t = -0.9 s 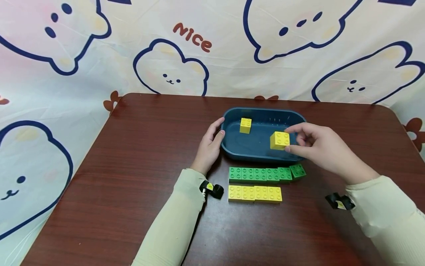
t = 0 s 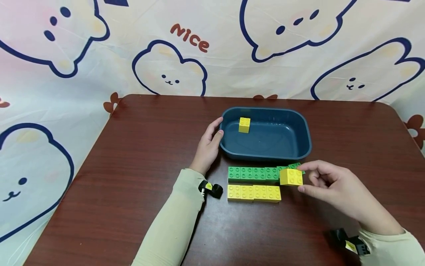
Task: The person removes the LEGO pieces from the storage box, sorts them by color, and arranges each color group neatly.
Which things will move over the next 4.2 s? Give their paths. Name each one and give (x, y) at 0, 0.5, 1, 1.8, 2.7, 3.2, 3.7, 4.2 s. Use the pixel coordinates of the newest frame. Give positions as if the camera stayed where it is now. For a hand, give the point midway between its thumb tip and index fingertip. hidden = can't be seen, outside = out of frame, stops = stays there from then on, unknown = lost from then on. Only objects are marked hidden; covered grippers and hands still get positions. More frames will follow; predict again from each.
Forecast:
yellow square LEGO brick: (291, 177) (290, 189) (288, 193) stops
right hand: (294, 180) (291, 191) (287, 195) (286, 192) (293, 177) (287, 157) (263, 128) (251, 115)

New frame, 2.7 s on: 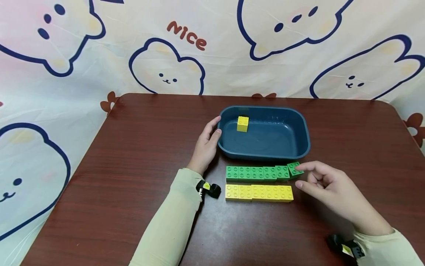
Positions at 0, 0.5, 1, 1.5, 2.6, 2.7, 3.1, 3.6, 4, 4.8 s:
yellow square LEGO brick: (242, 124) (242, 124) (242, 124) (242, 124) (242, 124) (242, 124) (243, 126) (245, 122) (247, 123) (256, 150)
right hand: (291, 177) (286, 156) (261, 127) (249, 114) (241, 117) (240, 119) (241, 125) (243, 120) (245, 122) (256, 152)

